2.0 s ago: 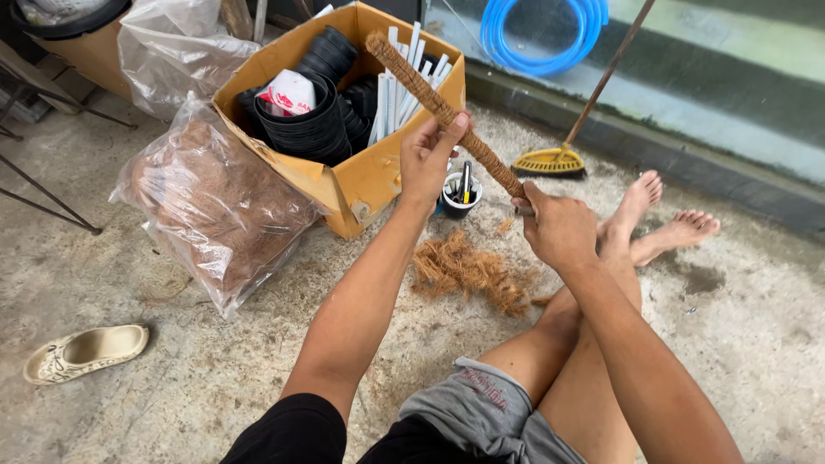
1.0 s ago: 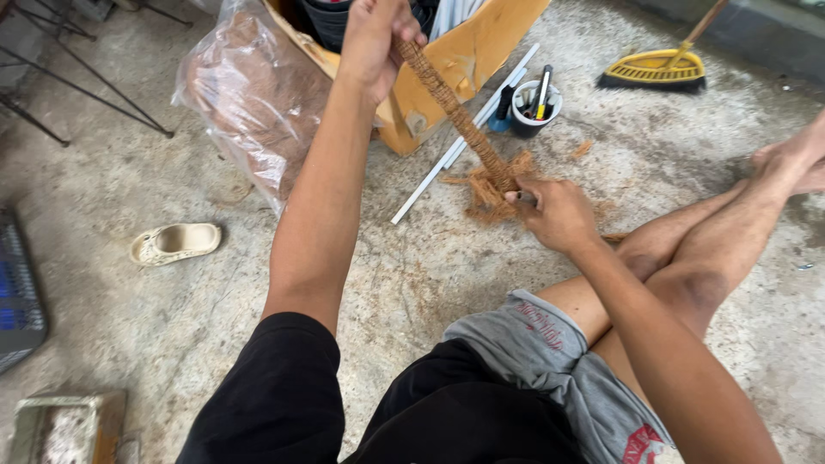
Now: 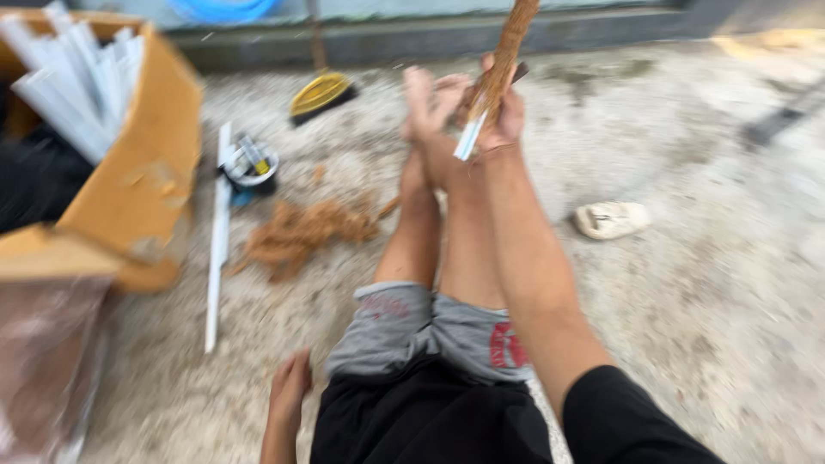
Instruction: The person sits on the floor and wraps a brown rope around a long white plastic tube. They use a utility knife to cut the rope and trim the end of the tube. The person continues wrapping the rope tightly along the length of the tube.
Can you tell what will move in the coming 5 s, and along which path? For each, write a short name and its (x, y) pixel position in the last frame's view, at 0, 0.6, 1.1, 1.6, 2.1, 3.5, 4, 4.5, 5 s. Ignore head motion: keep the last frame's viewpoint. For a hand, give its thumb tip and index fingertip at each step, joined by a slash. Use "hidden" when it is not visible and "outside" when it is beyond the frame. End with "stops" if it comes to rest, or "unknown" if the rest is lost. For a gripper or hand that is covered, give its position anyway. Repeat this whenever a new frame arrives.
coir-wrapped white tube: (503, 62) outside outside (249, 2) (246, 16) (210, 33) (260, 46) (316, 35) (437, 140)
short dark tube spool: (518, 73) outside outside (318, 49) (314, 12) (303, 18) (332, 72) (308, 185) (332, 117)
left hand: (305, 347)/(308, 364) (136, 176)/(147, 171) outside (265, 9)/(298, 31) (293, 61)/(279, 35) (268, 64)/(275, 94) (292, 90)/(296, 134) (296, 102)/(297, 119) (346, 156)/(350, 156)
right hand: (505, 76)/(488, 60) outside outside/(307, 8) (294, 50)/(304, 64) (283, 13)/(300, 50) (277, 20)/(315, 62) (310, 84)/(345, 110) (304, 188)/(304, 183) unknown

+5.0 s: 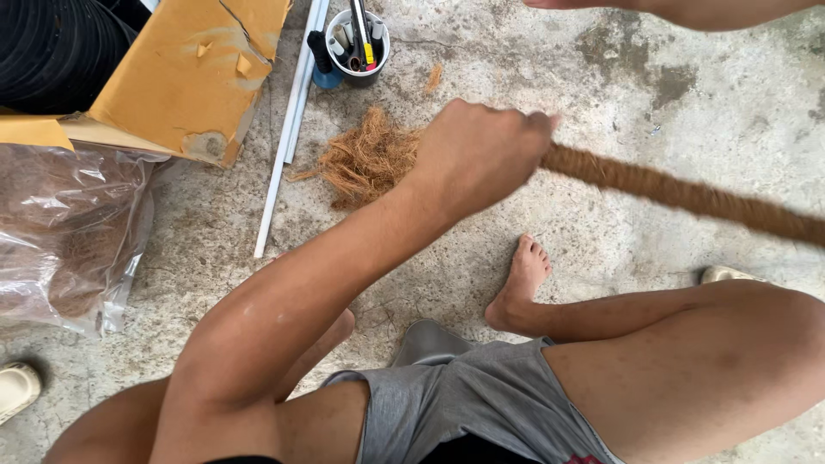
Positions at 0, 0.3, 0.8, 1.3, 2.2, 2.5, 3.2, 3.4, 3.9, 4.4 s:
coir-wrapped white tube: (670, 191) (658, 266) (658, 216) outside outside (629, 4) (642, 299) (639, 235) (505, 27) outside
short dark tube spool: (549, 88) (603, 28) (565, 53) (556, 44) (544, 88) (428, 142) (551, 111) (546, 112) (549, 84) (518, 88)
left hand: (525, 137)/(525, 132) (541, 167)/(551, 151) (508, 93)/(517, 89) (489, 56)/(456, 76) (481, 16)/(461, 64) (478, 60)/(465, 76) (506, 161)/(503, 164) (498, 136)/(490, 143) (479, 57)/(479, 100) (482, 85)/(482, 97)

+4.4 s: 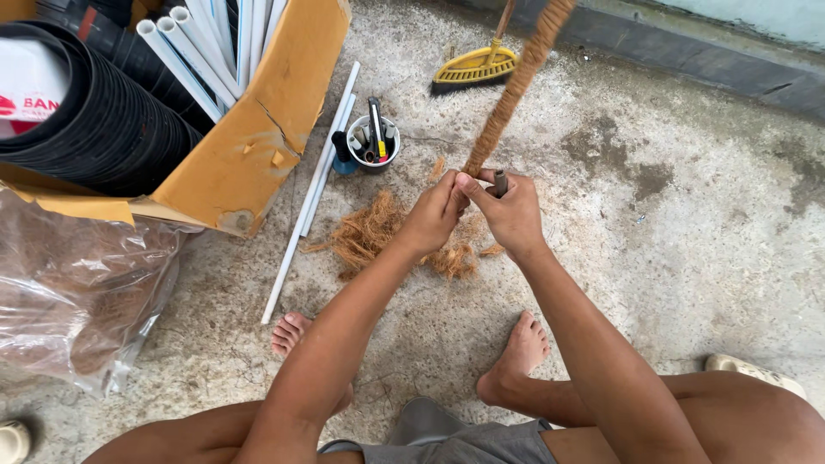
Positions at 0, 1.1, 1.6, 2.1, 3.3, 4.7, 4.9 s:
coir-wrapped white tube: (513, 93) (290, 219) (458, 184) (606, 263) (459, 223) (437, 224) (464, 217)
short dark tube spool: (499, 184) (369, 291) (512, 201) (624, 267) (475, 263) (450, 269) (472, 257)
tuft of brown coir fiber: hidden hidden hidden hidden (425, 248) (404, 200) (393, 198)
right hand: (463, 179)/(465, 187) (339, 309)/(354, 309) (524, 222)/(510, 206) (596, 267)/(591, 277) (458, 263)/(473, 276) (433, 268)/(442, 285) (456, 255)/(451, 262)

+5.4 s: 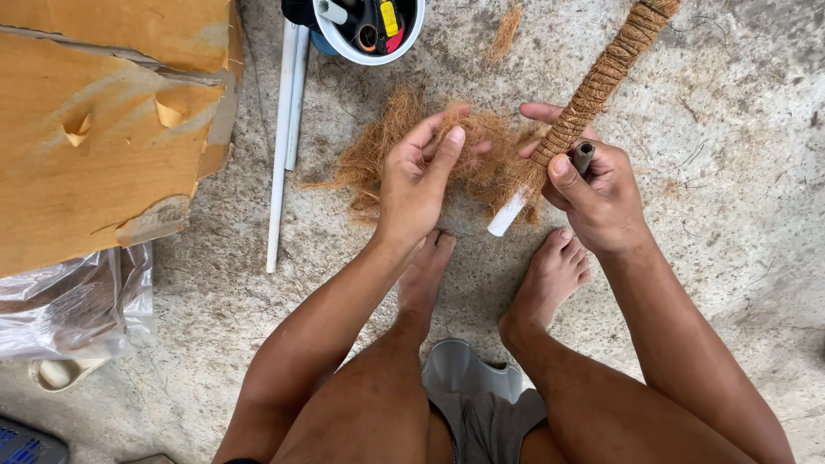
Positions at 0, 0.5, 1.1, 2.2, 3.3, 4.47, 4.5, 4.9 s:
coir-wrapped white tube: (596, 90) (530, 88) (519, 93) (531, 92) (593, 97) (606, 99) (600, 96) (543, 102)
short dark tube spool: (581, 157) (528, 171) (529, 174) (540, 177) (586, 181) (602, 167) (591, 173) (539, 173)
tuft of brown coir fiber: (462, 131) (456, 119) (409, 107) (438, 146) (405, 101) (464, 128) (465, 130) (482, 144)
left hand: (456, 133)/(461, 109) (453, 114)/(474, 103) (427, 114)/(430, 97) (455, 149)/(444, 121) (415, 101)/(422, 84) (478, 135)/(471, 105) (483, 138)/(477, 108) (495, 156)/(487, 109)
right hand: (555, 160)/(528, 151) (496, 181)/(486, 178) (502, 177)/(512, 190) (508, 185)/(521, 194) (560, 182)/(568, 195) (563, 167)/(559, 171) (555, 173)/(548, 171) (513, 179)/(526, 205)

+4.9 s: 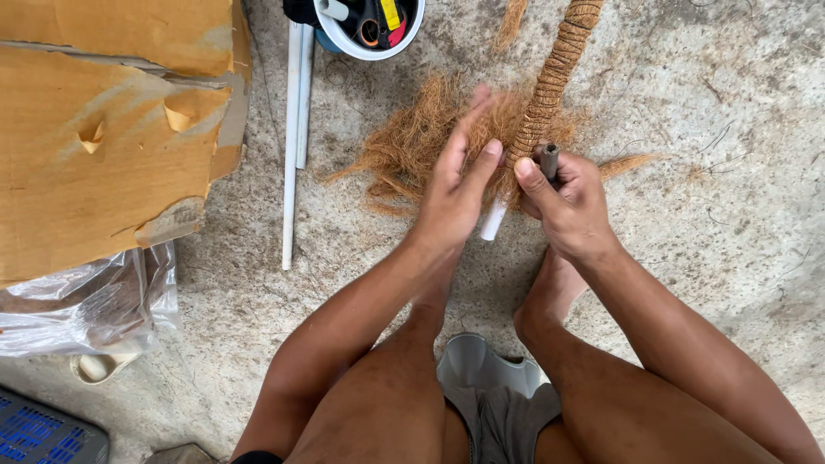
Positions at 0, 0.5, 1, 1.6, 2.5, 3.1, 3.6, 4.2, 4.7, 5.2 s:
coir-wrapped white tube: (552, 88) (542, 89) (544, 86) (620, 79) (583, 80) (576, 82) (572, 83) (606, 81) (651, 89) (568, 36)
short dark tube spool: (549, 161) (554, 163) (561, 157) (624, 128) (580, 138) (574, 145) (575, 139) (593, 143) (648, 132) (549, 131)
tuft of brown coir fiber: (490, 133) (476, 133) (476, 136) (476, 132) (509, 138) (520, 155) (527, 161) (523, 170) (443, 125) (458, 131)
left hand: (503, 145)/(494, 97) (500, 138)/(512, 117) (493, 138)/(491, 120) (479, 129)/(494, 108) (512, 142)/(526, 120) (515, 139)/(529, 137) (524, 158)/(535, 135) (552, 179)/(539, 131) (458, 118)/(473, 97) (470, 95)/(468, 74)
right hand: (523, 168)/(537, 194) (532, 175)/(552, 199) (532, 173)/(556, 191) (583, 134)/(571, 138) (538, 137)/(545, 151) (532, 140)/(528, 128) (539, 145)/(543, 157) (548, 150)/(540, 130) (608, 131)/(581, 129) (516, 133)/(505, 125)

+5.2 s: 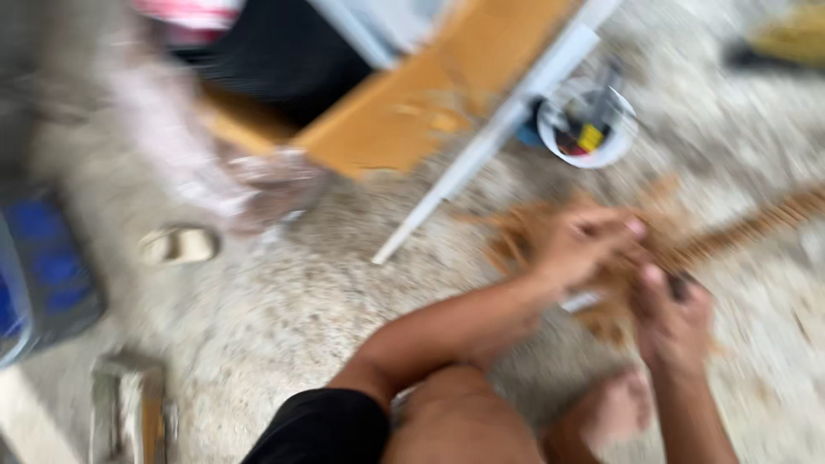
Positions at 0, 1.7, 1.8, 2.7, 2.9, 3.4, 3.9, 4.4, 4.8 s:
coir-wrapped white tube: (728, 235) (678, 427) (670, 426) hidden hidden hidden hidden hidden hidden
tuft of brown coir fiber: (612, 247) hidden hidden outside outside outside (809, 146) outside outside
left hand: (642, 230)/(640, 218) (645, 262)/(718, 188) (645, 262)/(718, 188) outside outside outside outside outside outside
right hand: (654, 272)/(644, 263) (588, 300)/(552, 234) (606, 329)/(563, 255) unknown

